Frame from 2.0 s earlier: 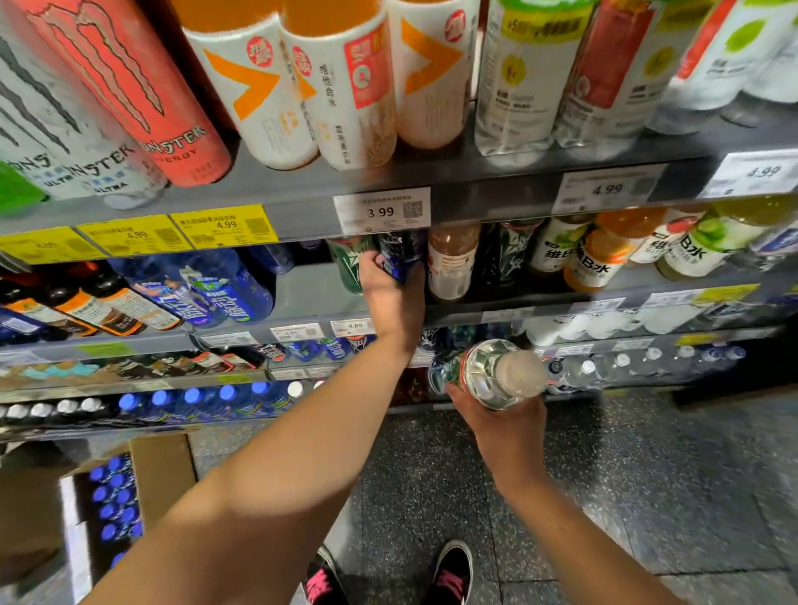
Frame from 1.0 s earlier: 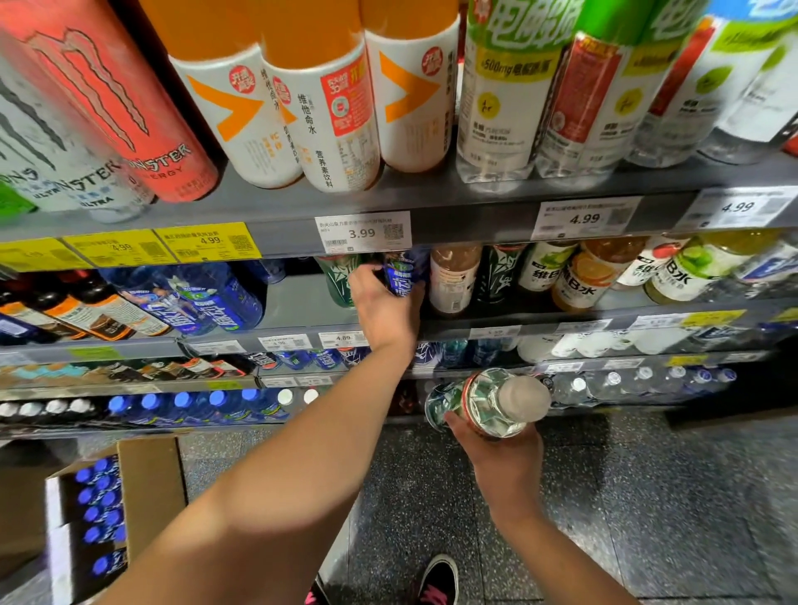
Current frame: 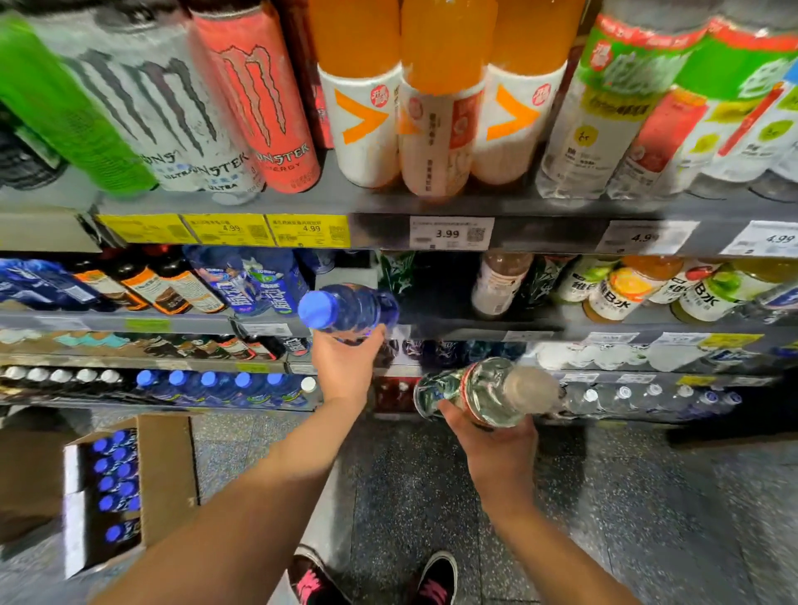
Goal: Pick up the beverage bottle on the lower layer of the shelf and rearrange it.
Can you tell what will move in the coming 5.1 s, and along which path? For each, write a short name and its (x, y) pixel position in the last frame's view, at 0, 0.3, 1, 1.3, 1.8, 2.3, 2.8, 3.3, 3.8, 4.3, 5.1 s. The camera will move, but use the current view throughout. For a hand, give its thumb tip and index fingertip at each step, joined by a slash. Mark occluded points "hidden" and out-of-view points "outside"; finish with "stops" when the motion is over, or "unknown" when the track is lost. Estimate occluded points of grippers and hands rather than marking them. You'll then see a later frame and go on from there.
blue sports drink bottle: (352, 311) (307, 287) (320, 275) stops
clear bottle with dark green label: (486, 392) (436, 392) (441, 365) (453, 374) (481, 347) (445, 299) (417, 278) stops
clear bottle with dark green label: (395, 271) (395, 271) (395, 271) (395, 271) (391, 274) (380, 280) (368, 278) stops
clear bottle with dark green label: (542, 281) (542, 281) (542, 281) (542, 281) (542, 281) (542, 281) (542, 281) (542, 281) (547, 279) (545, 273) (477, 273)
peach drink bottle with white cap: (499, 284) (499, 284) (499, 284) (499, 284) (499, 284) (499, 284) (499, 284) (499, 284) (499, 284) (502, 273) (432, 321)
left hand: (381, 328)/(358, 326) (335, 305)/(305, 301) (336, 289)/(303, 275) (342, 287)/(296, 280) (415, 281)/(372, 264) (395, 298)/(373, 279) (384, 296)/(364, 275) (404, 322)/(388, 315) (489, 320)/(471, 301) (512, 284)/(489, 277) (466, 328)/(424, 318)
right hand: (442, 409)/(462, 394) (393, 412)/(412, 398) (403, 376)/(419, 356) (416, 387)/(444, 370) (442, 358)/(471, 342) (416, 318)/(458, 281) (400, 286)/(429, 267) (485, 346)/(498, 336) (525, 293)/(561, 272) (525, 283)/(558, 257) (460, 288)/(488, 266)

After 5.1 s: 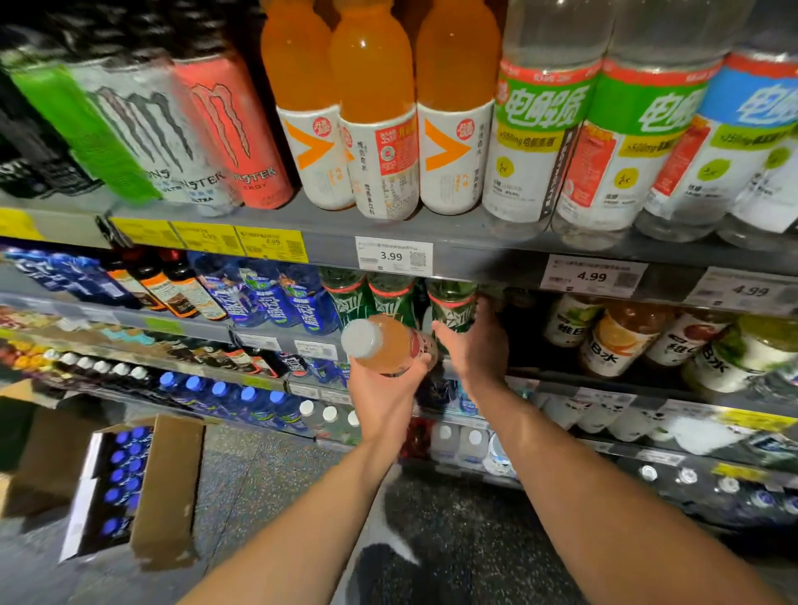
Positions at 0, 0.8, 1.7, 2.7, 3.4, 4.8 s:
peach drink bottle with white cap: (389, 346) (430, 343) (519, 321) (463, 332) (433, 345) (568, 360)
yellow-green drink bottle: (572, 321) (572, 321) (572, 321) (568, 316) (516, 319) (491, 317)
yellow-green drink bottle: (736, 357) (736, 357) (736, 357) (736, 357) (736, 357) (757, 355)
orange drink bottle with fruit label: (620, 338) (620, 338) (623, 329) (636, 340) stops
left hand: (427, 358)/(390, 344) (465, 368)/(427, 349) (535, 343)/(513, 318) (491, 359)/(460, 327) (463, 370)/(433, 349) (601, 387)/(557, 359)
right hand: (433, 319)/(467, 302) (493, 329)/(521, 332) (600, 336)/(676, 312) (537, 325)/(589, 313) (487, 345)/(524, 332) (708, 349)/outside

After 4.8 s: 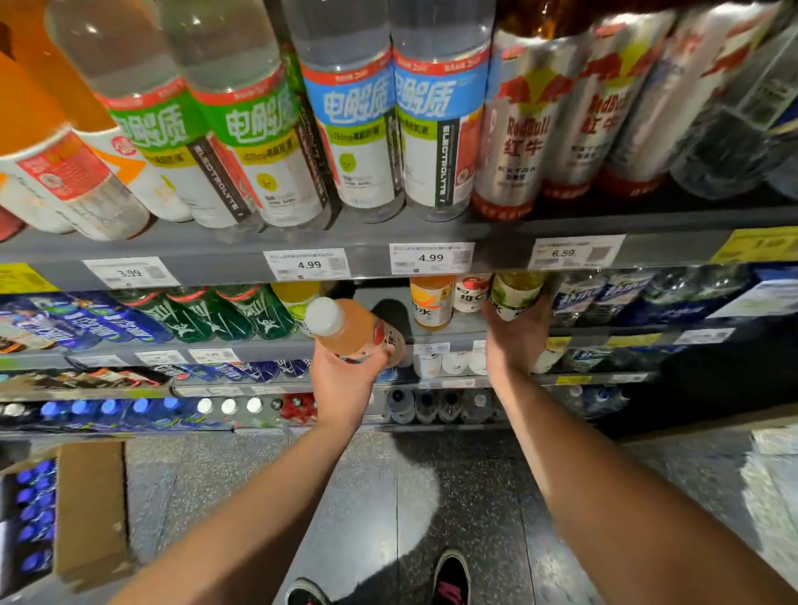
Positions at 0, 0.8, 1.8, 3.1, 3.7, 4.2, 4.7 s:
peach drink bottle with white cap: (354, 332) (332, 345) (279, 362) (345, 354) (371, 326) (404, 294) (417, 290)
yellow-green drink bottle: (516, 294) (494, 340) (348, 303) stops
orange drink bottle with fruit label: (431, 301) (431, 301) (431, 301) (431, 290) (467, 308) (507, 327) (508, 331)
left hand: (389, 349)/(354, 330) (360, 362)/(327, 346) (300, 381)/(277, 365) (379, 372)/(340, 352) (408, 344)/(373, 328) (420, 320)/(399, 293) (447, 314)/(415, 296)
right hand: (482, 296)/(550, 281) (445, 346)/(485, 341) (334, 328)/(357, 292) (406, 306)/(446, 298) (426, 318)/(468, 314) (459, 332)/(478, 337) (459, 340)/(480, 333)

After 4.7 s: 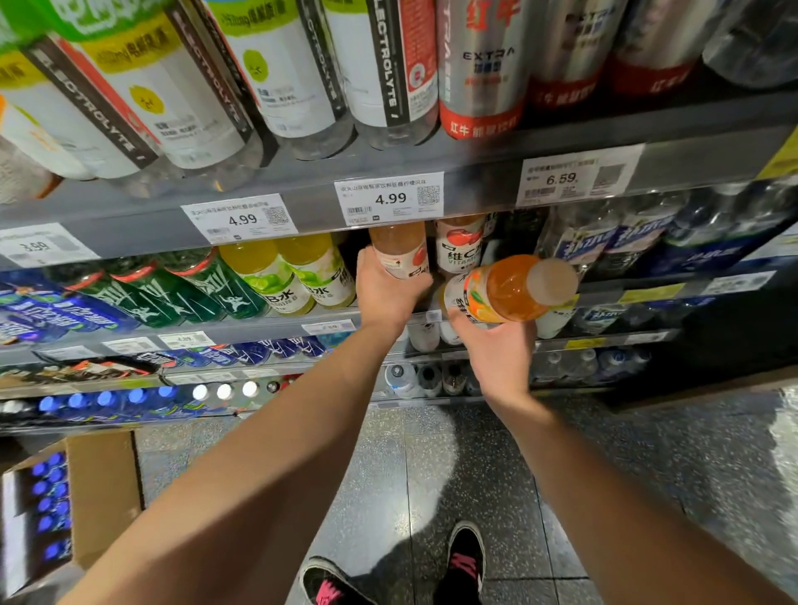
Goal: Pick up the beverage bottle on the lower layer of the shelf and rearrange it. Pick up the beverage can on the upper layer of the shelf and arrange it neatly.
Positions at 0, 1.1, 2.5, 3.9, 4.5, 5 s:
peach drink bottle with white cap: (401, 252) (375, 260) (375, 260) (375, 260) hidden hidden
orange drink bottle with fruit label: (505, 291) (534, 277) (476, 254) (476, 254) (476, 254) hidden
peach drink bottle with white cap: (459, 244) (456, 240) (424, 256) (424, 256) (424, 256) hidden
left hand: (435, 277)/(398, 259) (482, 249)/(453, 240) (489, 358)/(448, 345) (513, 302)/(469, 278) (94, 367)/(64, 317) unknown
right hand: (448, 305)/(474, 296) (492, 287)/(522, 282) (529, 346)/(554, 321) (529, 291)/(541, 271) (142, 321)/(190, 286) unknown

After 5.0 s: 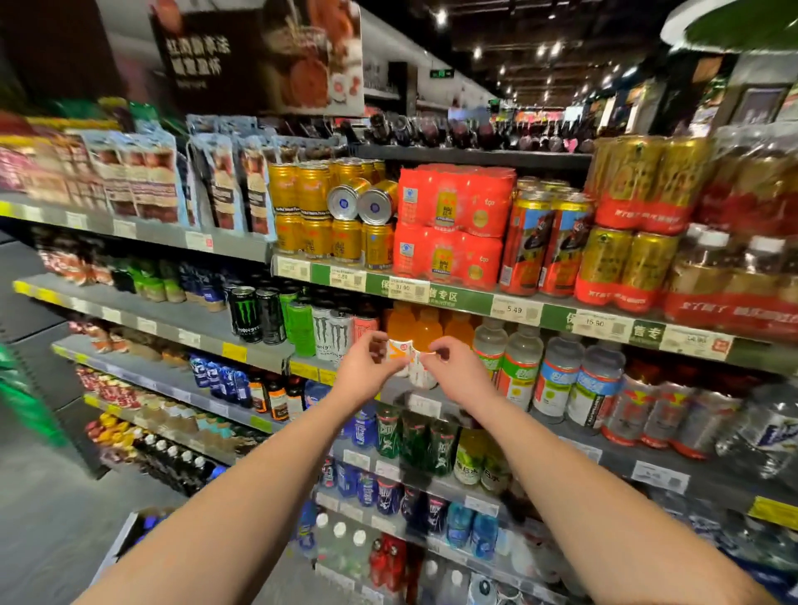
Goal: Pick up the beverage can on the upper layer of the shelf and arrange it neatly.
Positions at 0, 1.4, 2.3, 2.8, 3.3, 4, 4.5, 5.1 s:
gold Red Bull can: (348, 200) (348, 200) (345, 191) (342, 182) (346, 192) stops
gold Red Bull can: (378, 203) (378, 203) (375, 194) (372, 185) (372, 195) stops
left hand: (410, 358)/(391, 342) (354, 170)/(348, 162) (356, 181)/(345, 168) (346, 184)/(345, 163) (347, 198)/(360, 168) (342, 197)/(355, 153) (308, 247)/(304, 235) (329, 342)/(315, 332)
right hand: (421, 351)/(427, 346) (364, 176)/(385, 168) (349, 189)/(383, 166) (356, 192)/(370, 165) (355, 204)/(373, 166) (364, 201)/(384, 158) (350, 243)/(357, 229) (356, 343)/(357, 340)

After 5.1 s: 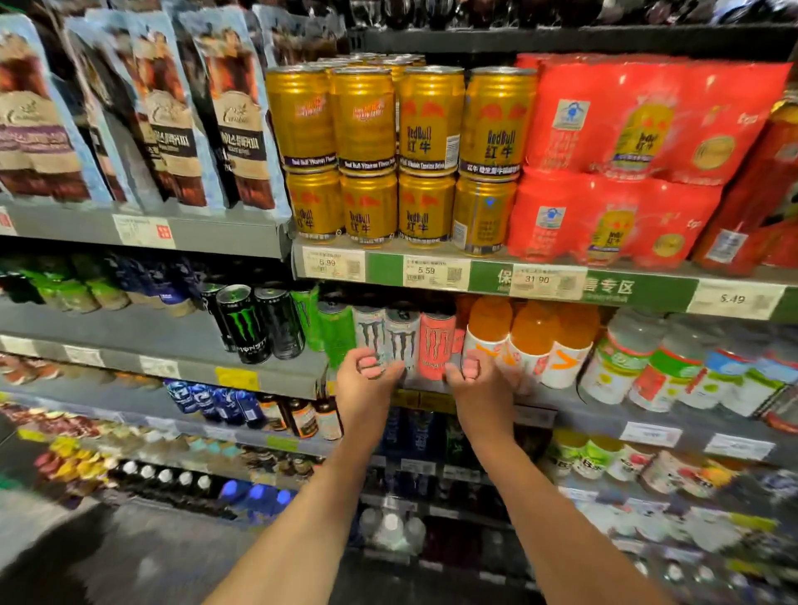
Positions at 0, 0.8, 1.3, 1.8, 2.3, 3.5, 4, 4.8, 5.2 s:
orange vitamin water bottle with white label: (529, 343) (529, 343) (529, 343) (529, 343) (527, 349) (513, 340) (507, 341) stops
left hand: (403, 365)/(381, 354) (406, 353)/(385, 344) (405, 352)/(388, 352) (489, 368)/(474, 355) (509, 359)/(481, 332) (487, 350)/(473, 354) (578, 387)/(558, 384) (629, 383)/(588, 361) (662, 404)/(644, 389)
right hand: (449, 363)/(454, 361) (423, 361)/(447, 332) (425, 364)/(449, 337) (521, 366)/(547, 357) (515, 367)/(544, 355) (516, 372)/(527, 349) (621, 398)/(640, 387) (659, 387)/(676, 364) (718, 409)/(735, 395)

